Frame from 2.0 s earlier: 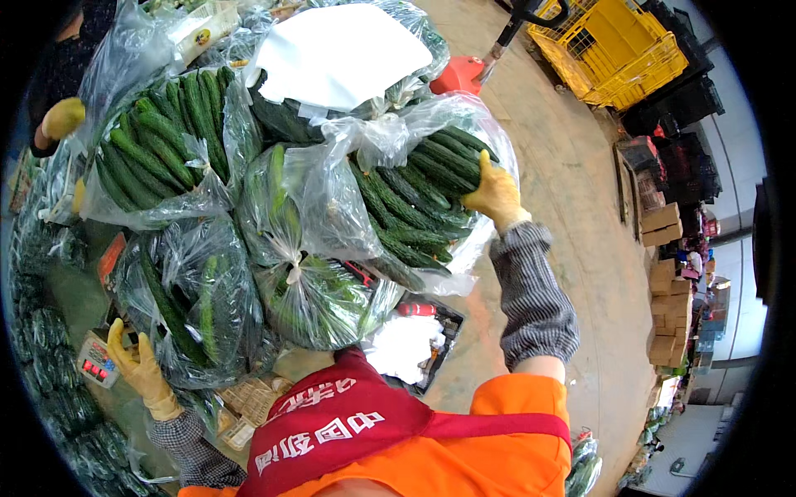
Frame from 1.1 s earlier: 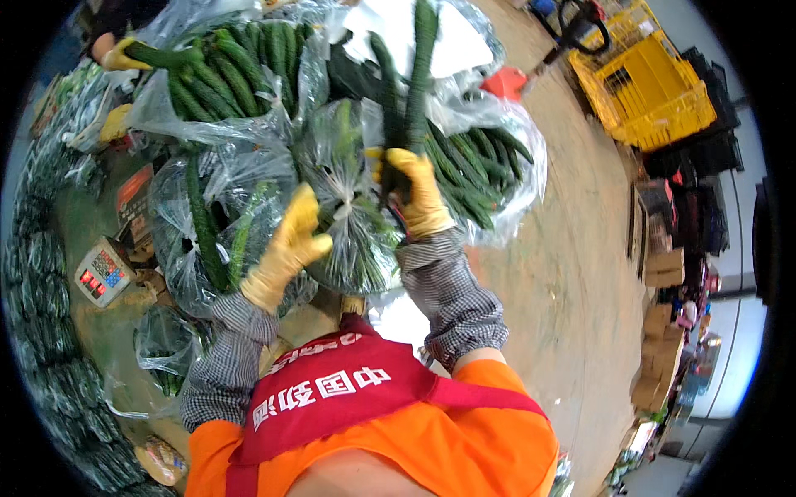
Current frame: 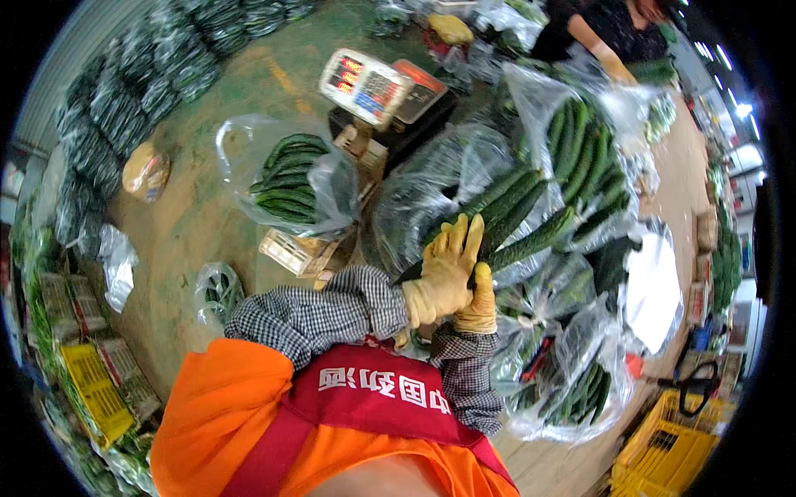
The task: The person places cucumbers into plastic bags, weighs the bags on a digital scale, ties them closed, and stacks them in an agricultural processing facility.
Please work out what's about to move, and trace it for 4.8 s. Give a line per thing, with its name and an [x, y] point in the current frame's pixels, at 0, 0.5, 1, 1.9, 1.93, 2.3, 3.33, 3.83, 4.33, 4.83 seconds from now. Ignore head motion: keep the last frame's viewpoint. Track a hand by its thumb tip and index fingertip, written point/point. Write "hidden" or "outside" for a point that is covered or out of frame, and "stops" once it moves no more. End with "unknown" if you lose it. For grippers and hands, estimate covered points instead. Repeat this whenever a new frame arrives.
clear plastic bag of cucumbers: [294, 178] [279, 185] [292, 181] [300, 177] [299, 178] [303, 173] [285, 171] [298, 171] [287, 176] [296, 170]
bunch of cucumbers: [504, 224] [302, 110] [297, 179] [274, 159] [274, 156] hidden hidden hidden hidden hidden
curved dark green cucumber: hidden hidden hidden hidden hidden hidden [581, 413] [609, 367] [299, 72] [290, 182]
left hand: [482, 279]/[482, 223] [227, 134]/[219, 134] [223, 132]/[222, 135] [214, 115]/[216, 120] [214, 114]/[216, 119] [222, 116]/[226, 117] [240, 117]/[232, 124] [230, 120]/[230, 123] [233, 110]/[236, 108] [241, 127]/[232, 125]
right hand: [487, 269]/[477, 228] [253, 153]/[290, 91] [315, 202]/[315, 161] [384, 161]/[380, 170] [381, 161]/[380, 169] [380, 179]/[378, 179] [595, 427]/[586, 444] [593, 379]/[573, 360] [265, 131]/[270, 122] [287, 195]/[294, 190]

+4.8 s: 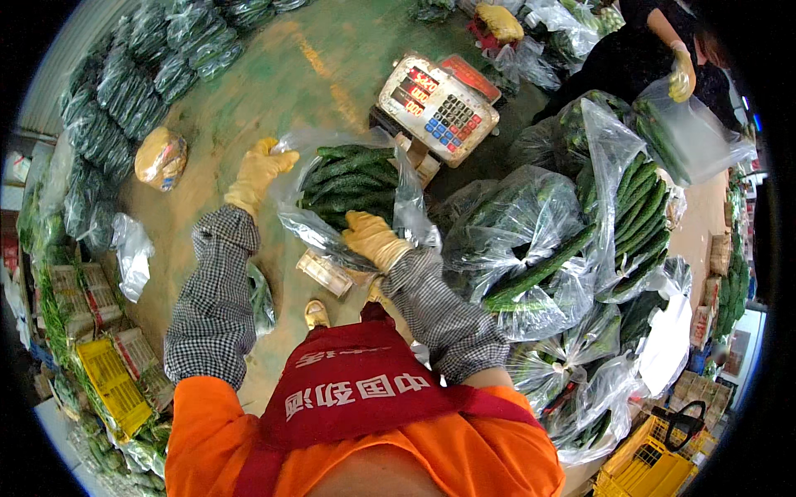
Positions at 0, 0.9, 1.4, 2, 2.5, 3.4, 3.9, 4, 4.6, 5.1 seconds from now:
clear plastic bag of cucumbers: [351, 193] [333, 182] [334, 178] [358, 197] [360, 200] [337, 182] [337, 169] [337, 166] [354, 199] [344, 176]
left hand: [295, 154]/[280, 146] [288, 145]/[290, 150] [270, 108]/[271, 125] [316, 199]/[326, 173] [298, 222]/[307, 202] [309, 127]/[316, 141] [336, 203]/[348, 200] [336, 198]/[349, 196] [348, 164]/[342, 167] [329, 169]/[331, 179]
right hand: [346, 230]/[352, 222] [383, 207]/[399, 182] [473, 240]/[458, 241] [456, 237]/[443, 226] [448, 244]/[435, 239] [443, 234]/[419, 227] [366, 207]/[367, 184] [359, 183]/[353, 168] [367, 251]/[369, 251] [375, 232]/[363, 228]

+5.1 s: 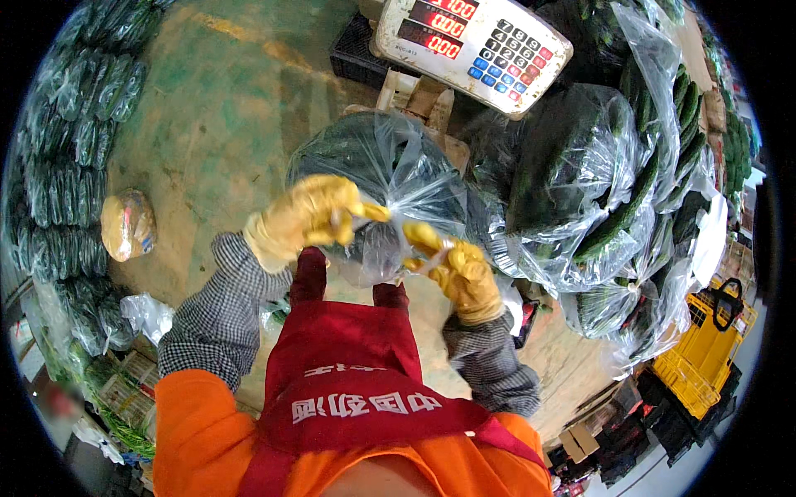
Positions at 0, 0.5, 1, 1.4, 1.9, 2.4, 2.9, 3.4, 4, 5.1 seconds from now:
clear plastic bag of cucumbers: [377, 186] [393, 192] [456, 231] [417, 223] [457, 227] [421, 218] [422, 221] [399, 213] stops
left hand: [354, 191]/[362, 202] [359, 166]/[349, 165] [406, 213]/[391, 212] [390, 161]/[385, 159] [412, 267]/[423, 258] [372, 165]/[384, 144] [383, 174]/[391, 151] [334, 275]/[338, 235] [161, 305]/[162, 301] [318, 296]/[318, 281]
right hand: [458, 251]/[430, 243] [402, 261]/[401, 259] [427, 287]/[425, 276] [411, 289]/[410, 284] [443, 235]/[409, 207] [391, 254]/[399, 250] [421, 263]/[421, 253] [397, 229]/[410, 214] [430, 216]/[454, 203] [424, 244]/[451, 217]

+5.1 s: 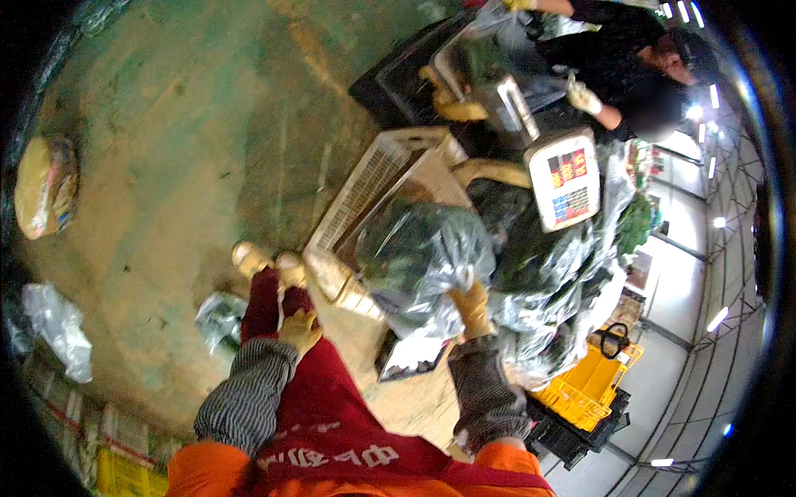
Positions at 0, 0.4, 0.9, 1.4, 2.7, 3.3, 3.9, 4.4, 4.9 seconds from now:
clear plastic bag of cucumbers: [423, 261] [423, 259] [420, 258] [442, 273] [429, 247] [350, 127] hidden hidden hidden
left hand: [320, 332]/[311, 314] [305, 323]/[294, 316] [284, 293]/[263, 285] [253, 270]/[234, 248] [175, 218]/[177, 211] [116, 190]/[118, 192] unknown
right hand: [444, 293]/[464, 274] [450, 289]/[462, 282] [436, 275]/[452, 270] [430, 266]/[444, 263] [434, 269]/[444, 260] [362, 157]/[379, 149] unknown

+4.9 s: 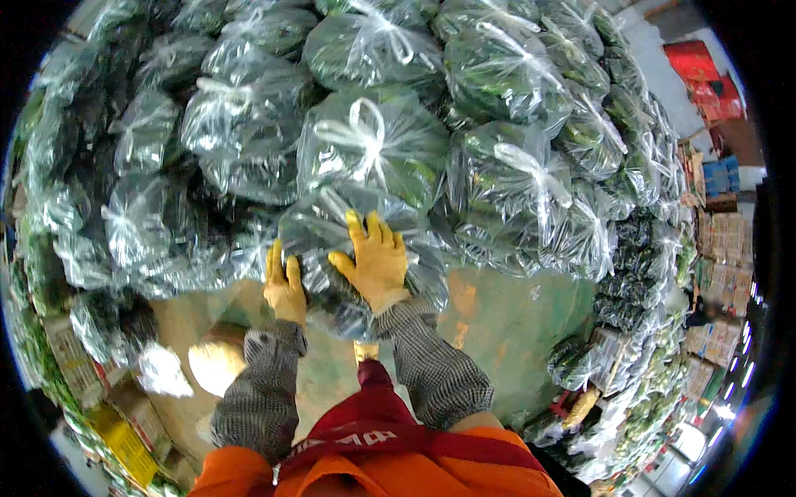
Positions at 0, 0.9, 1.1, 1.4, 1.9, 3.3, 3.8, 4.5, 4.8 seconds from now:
clear plastic bag of cucumbers: [358, 255] [359, 363] [359, 363] [359, 363] hidden hidden hidden hidden hidden
left hand: [293, 257]/[279, 241] [281, 254]/[262, 236] [269, 322]/[266, 315] [314, 336]/[316, 331] [351, 395]/[350, 386] outside outside outside outside
right hand: [337, 250]/[356, 208] [349, 456]/[350, 452] [324, 470]/[327, 466] [299, 483]/[299, 480] [260, 455]/[259, 450] outside outside outside outside

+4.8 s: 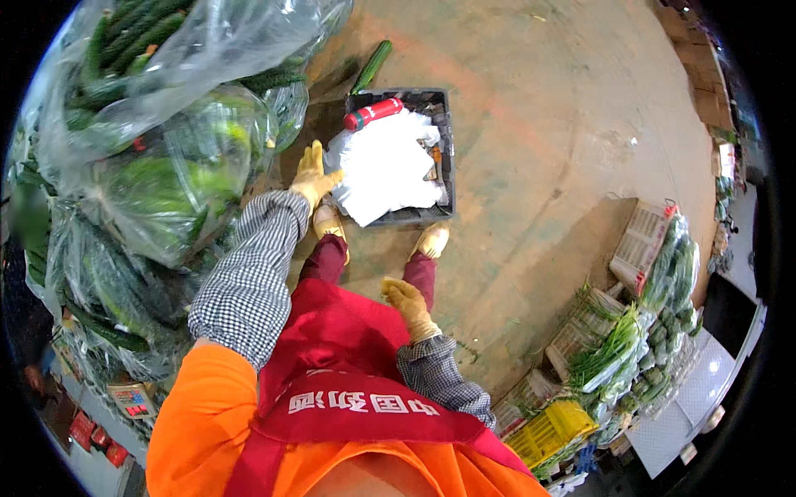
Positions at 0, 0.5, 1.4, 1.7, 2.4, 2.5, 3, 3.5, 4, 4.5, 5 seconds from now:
empty clear plastic bag: hidden hidden [416, 183] [417, 184] [336, 113] [349, 123] [370, 137] [380, 157] [403, 188] [385, 202] [374, 215]
pile of white plastic bags: [383, 164] [383, 164] [412, 155] [409, 147] [412, 136] [407, 110] stops
green cucumber: [371, 66] [371, 66] [371, 66] [371, 66] [371, 66] [371, 66] [371, 66] [371, 66] [371, 66] [364, 70] [327, 104]
left hand: [341, 175]/[316, 144] [326, 181]/[315, 160] [401, 204]/[396, 198] [402, 179]/[392, 174] [291, 138]/[287, 136] [302, 147]/[301, 147] [350, 151]/[341, 144] [312, 138]/[315, 137] [357, 103]/[354, 96] [358, 73]/[357, 73] [326, 112]/[331, 118]
right hand: [389, 289]/[384, 281] [405, 271]/[399, 268] [449, 202]/[445, 199] [443, 204]/[444, 199] [415, 201]/[413, 180] [410, 179]/[410, 160] [386, 159]/[386, 160] [455, 176]/[461, 173] [442, 209]/[442, 183] [423, 223]/[415, 200] [418, 231]/[409, 211]

